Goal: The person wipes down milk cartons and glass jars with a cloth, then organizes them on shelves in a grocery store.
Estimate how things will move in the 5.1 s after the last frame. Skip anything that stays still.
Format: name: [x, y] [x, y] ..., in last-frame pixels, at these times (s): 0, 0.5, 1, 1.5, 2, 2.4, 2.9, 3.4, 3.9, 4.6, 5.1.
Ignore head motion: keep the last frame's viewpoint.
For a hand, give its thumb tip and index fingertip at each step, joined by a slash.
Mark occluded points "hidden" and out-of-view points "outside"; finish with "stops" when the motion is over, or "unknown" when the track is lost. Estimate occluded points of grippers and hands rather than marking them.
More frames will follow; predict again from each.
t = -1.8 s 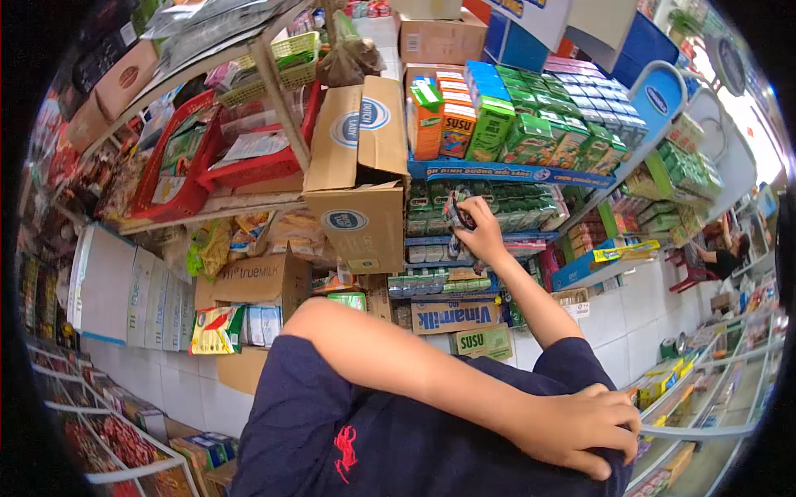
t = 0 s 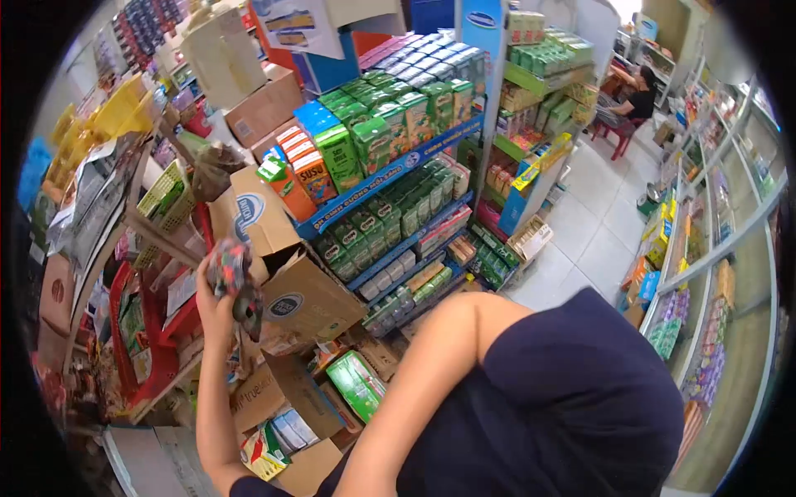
multicolored patterned cloth: [236, 280] [261, 235] [261, 208] [251, 173] [260, 212] [255, 266] [241, 219] [242, 223] [231, 255] [327, 319] [307, 285]
left hand: [231, 280]/[213, 250] [251, 245]/[243, 217] [255, 216]/[255, 196] [244, 182]/[246, 169] [250, 219]/[257, 195] [242, 274]/[250, 255] [228, 212]/[227, 215] [229, 218]/[228, 216] [237, 282]/[226, 261] [330, 327]/[329, 319] [306, 299]/[293, 283]
right hand: outside [275, 284]/[265, 264] [281, 284]/[274, 272] [282, 285]/[274, 274] [280, 285]/[274, 271] [281, 288]/[273, 274] [282, 286]/[275, 272] [282, 285]/[274, 273] [295, 284]/[275, 267] [300, 281]/[287, 256] [305, 268]/[285, 253]

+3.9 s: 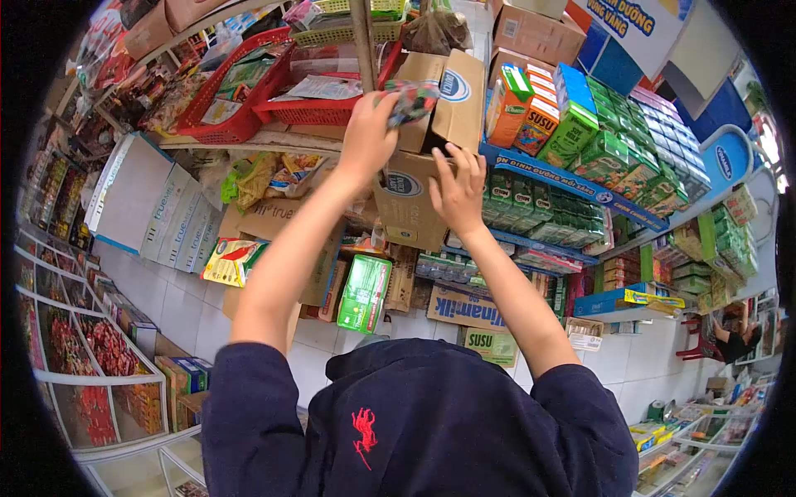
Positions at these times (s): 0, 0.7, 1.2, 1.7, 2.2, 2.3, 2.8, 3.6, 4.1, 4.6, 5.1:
multicolored patterned cloth: [412, 104] [411, 226] [440, 191] [438, 221] [491, 262] [515, 238] [479, 185] [523, 192] [531, 204] [531, 216] [542, 218]
left hand: [392, 128]/[402, 103] [406, 234]/[413, 229] [425, 199]/[434, 178] [436, 231]/[439, 223] [479, 258]/[483, 255] [490, 248]/[491, 228] [481, 217]/[471, 186] [475, 210]/[473, 193] [470, 212]/[471, 194] stops
right hand: [435, 181]/[438, 152] [443, 184]/[452, 154] [469, 182]/[459, 152] [456, 194]/[463, 161] [486, 277]/[506, 256] [509, 253]/[529, 232] [486, 174]/[494, 163] [521, 170]/[529, 172] [524, 204]/[531, 199] [520, 222]/[534, 219] [537, 220]/[552, 216]

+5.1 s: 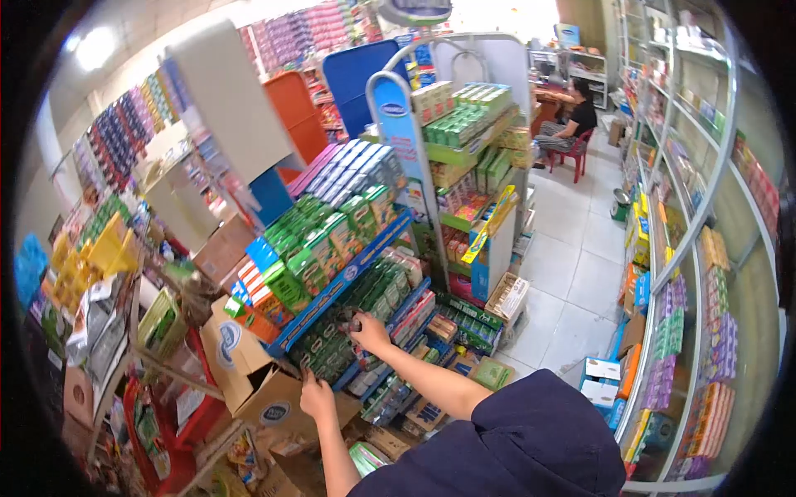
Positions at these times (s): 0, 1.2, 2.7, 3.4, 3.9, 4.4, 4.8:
multicolored patterned cloth: [352, 326] [354, 273] [349, 438] [309, 472] [298, 423] [294, 421] [303, 422]
orange juice carton with green top: [252, 321] [252, 321] [252, 321] [234, 316] [323, 424] [322, 409] [317, 411]
left hand: [318, 382]/[308, 371] [295, 361]/[271, 342] [367, 434]/[351, 433] [301, 480]/[303, 467] [305, 439]/[291, 417] [285, 423]/[270, 409] [295, 416]/[287, 404]
right hand: [350, 331]/[355, 316] [359, 282]/[355, 265] [362, 434]/[339, 427] [226, 328]/[230, 304] [306, 423]/[306, 402] [309, 416]/[310, 392] [306, 426]/[305, 393]

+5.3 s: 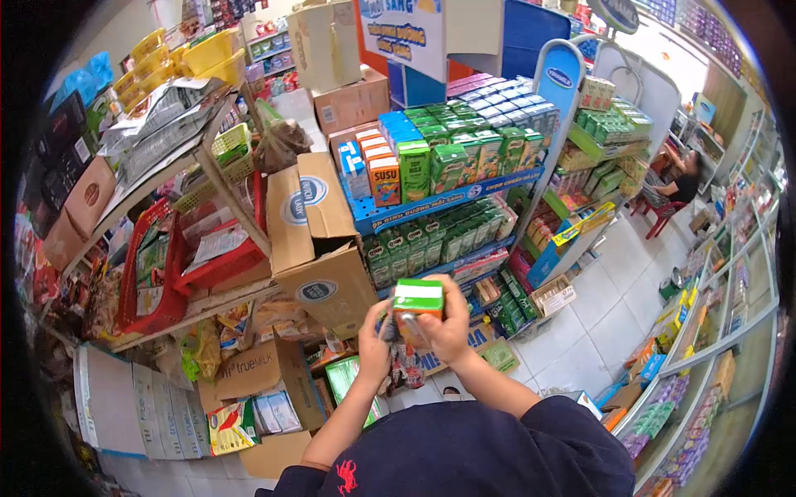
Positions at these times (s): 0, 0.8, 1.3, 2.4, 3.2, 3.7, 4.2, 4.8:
multicolored patterned cloth: [398, 348] [368, 339] [353, 340] [353, 350] [351, 370] [354, 381] [340, 356] [358, 344]
orange juice carton with green top: [418, 311] [387, 307] [369, 311] [366, 325] [360, 336] [341, 336] [353, 333] [402, 322]
left hand: [390, 316]/[392, 301] [361, 323]/[357, 309] [341, 319]/[344, 295] [338, 334]/[342, 317] [336, 342]/[340, 328] [339, 351]/[339, 332] [325, 326]/[325, 315] [356, 336]/[357, 313]
right hand: [417, 315]/[426, 280] [387, 313]/[386, 278] [365, 304]/[366, 279] [356, 321]/[361, 295] [358, 343]/[354, 299] [327, 349]/[332, 288] [338, 365]/[351, 289] [377, 356]/[407, 287]

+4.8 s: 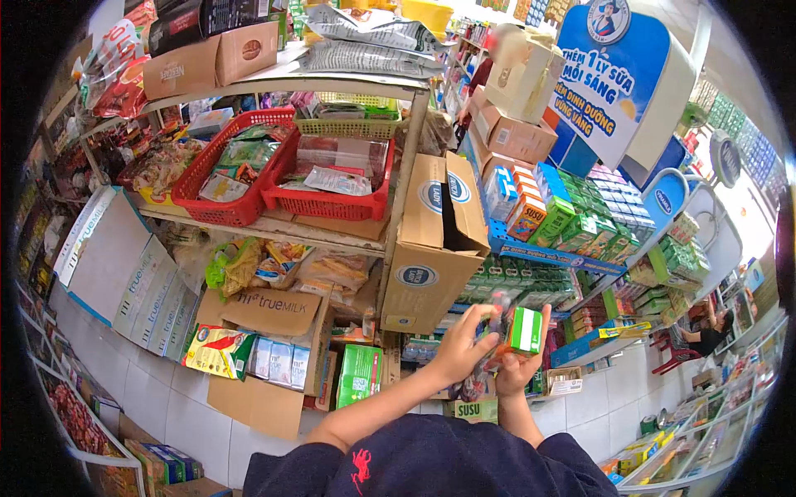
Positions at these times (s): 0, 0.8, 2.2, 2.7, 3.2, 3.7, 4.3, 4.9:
multicolored patterned cloth: [488, 338] [429, 344] [397, 318] [406, 335] [357, 315] [368, 322] [389, 338] [392, 320]
orange juice carton with green top: [520, 335] [461, 335] [423, 326] [437, 319] [381, 296] [397, 303] [422, 327] [415, 309]
left hand: [496, 330]/[494, 312] [436, 321]/[438, 308] [398, 302]/[399, 289] [410, 315]/[407, 299] [358, 285]/[360, 275] [367, 311]/[363, 296] [395, 312]/[396, 303] [395, 312]/[391, 296]
right hand: [503, 354]/[534, 310] [446, 356]/[493, 307] [412, 343]/[440, 294] [426, 340]/[453, 294] [366, 315]/[403, 264] [383, 325]/[413, 275] [405, 343]/[443, 297] [408, 331]/[443, 286]

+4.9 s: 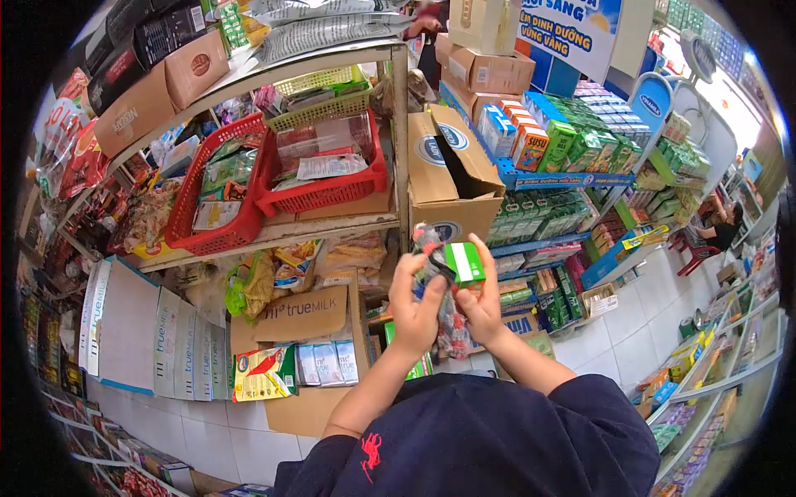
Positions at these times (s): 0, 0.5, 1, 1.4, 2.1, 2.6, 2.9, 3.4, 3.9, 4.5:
multicolored patterned cloth: [442, 286] [442, 296] [441, 318] [438, 279] [464, 313] [437, 350] [403, 355] [362, 375] [373, 375] [368, 379]
orange juice carton with green top: [460, 267] [468, 266] [486, 263] [486, 278] [499, 279] [552, 220] [544, 157] [520, 141] [506, 131] [512, 138]
left hand: [443, 276]/[432, 262] [441, 267]/[437, 253] [448, 267]/[470, 265] [444, 265]/[430, 240] [456, 295]/[458, 271] [438, 322]/[439, 314] [391, 331]/[392, 323] [340, 353]/[339, 342] [352, 352]/[353, 343] [347, 357]/[345, 347]
right hand: [463, 291]/[479, 236] [463, 286]/[482, 229] [500, 267]/[499, 225] [471, 302]/[484, 259] [483, 307]/[494, 257] [541, 222]/[559, 185] [562, 133]/[559, 116] [510, 120]/[529, 101] [499, 117]/[511, 96] [518, 138]/[501, 101]

